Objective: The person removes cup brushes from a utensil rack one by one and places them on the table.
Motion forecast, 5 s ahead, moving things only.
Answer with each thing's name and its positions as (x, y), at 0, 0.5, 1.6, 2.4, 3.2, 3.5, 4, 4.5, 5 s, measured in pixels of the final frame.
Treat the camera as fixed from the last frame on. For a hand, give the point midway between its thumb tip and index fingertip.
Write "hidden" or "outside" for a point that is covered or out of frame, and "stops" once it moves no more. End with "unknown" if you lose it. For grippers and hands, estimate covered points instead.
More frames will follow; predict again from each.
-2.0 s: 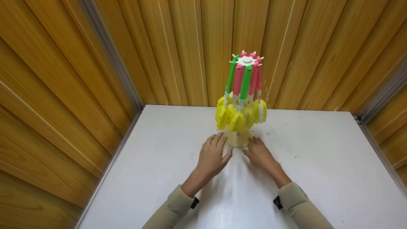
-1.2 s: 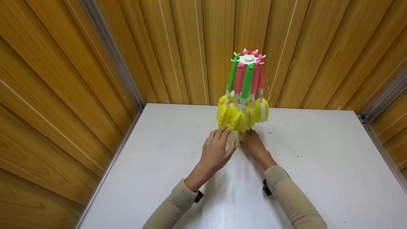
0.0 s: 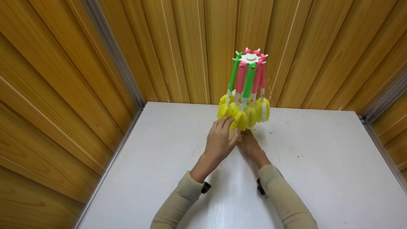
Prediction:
pink-handled yellow sponge brush: (238, 97) (238, 97) (238, 97) (237, 96) (230, 98) stops
left hand: (239, 126) (242, 116) (241, 97) (242, 95) (236, 98) stops

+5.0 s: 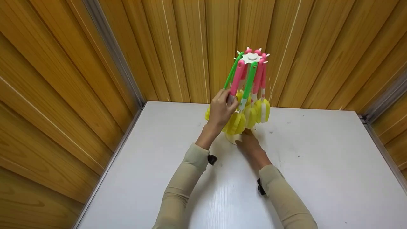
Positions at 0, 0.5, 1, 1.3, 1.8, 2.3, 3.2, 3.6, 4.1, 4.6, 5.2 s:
pink-handled yellow sponge brush: (231, 99) (229, 101) (227, 105) (224, 108) (223, 114) (219, 118) (208, 122) (208, 127) (204, 131) (207, 131) (210, 132)
left hand: (238, 97) (237, 99) (234, 102) (231, 105) (230, 112) (226, 116) (213, 119) (212, 124) (209, 127) (211, 126) (212, 127)

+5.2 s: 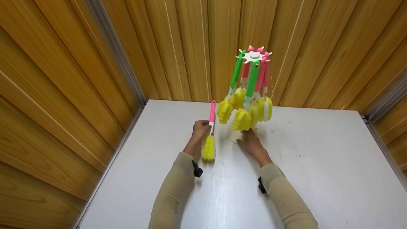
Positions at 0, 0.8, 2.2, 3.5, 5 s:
left hand: (214, 126) (218, 127) (216, 129) (226, 112) (252, 97)

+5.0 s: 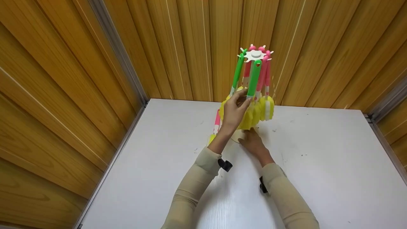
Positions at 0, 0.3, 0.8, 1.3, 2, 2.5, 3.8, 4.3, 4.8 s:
green-handled yellow sponge brush: (249, 99) (249, 99) (250, 100) (250, 99) (250, 101) (245, 103) (223, 110) (210, 111) (200, 114)
left hand: (253, 96) (254, 98) (255, 100) (255, 99) (255, 101) (250, 103) (227, 110) (214, 111) (204, 113)

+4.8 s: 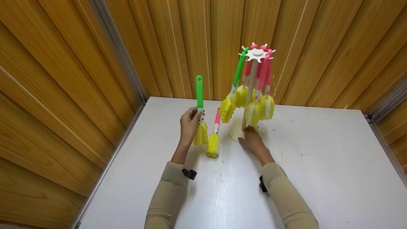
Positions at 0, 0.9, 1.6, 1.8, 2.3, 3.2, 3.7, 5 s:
green-handled yellow sponge brush: (200, 113) (195, 118) (198, 121) (199, 122) (201, 124) (203, 127) stops
left hand: (204, 111) (199, 116) (200, 119) (201, 120) (204, 121) (206, 124) (206, 123) (209, 125)

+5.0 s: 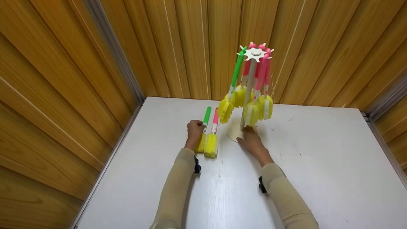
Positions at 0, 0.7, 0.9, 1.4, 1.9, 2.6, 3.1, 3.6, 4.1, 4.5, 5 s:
left hand: (207, 126) (207, 126) (207, 125) (212, 105) (232, 92) (238, 91) (237, 95) (235, 96) (235, 97) (235, 95) (233, 93)

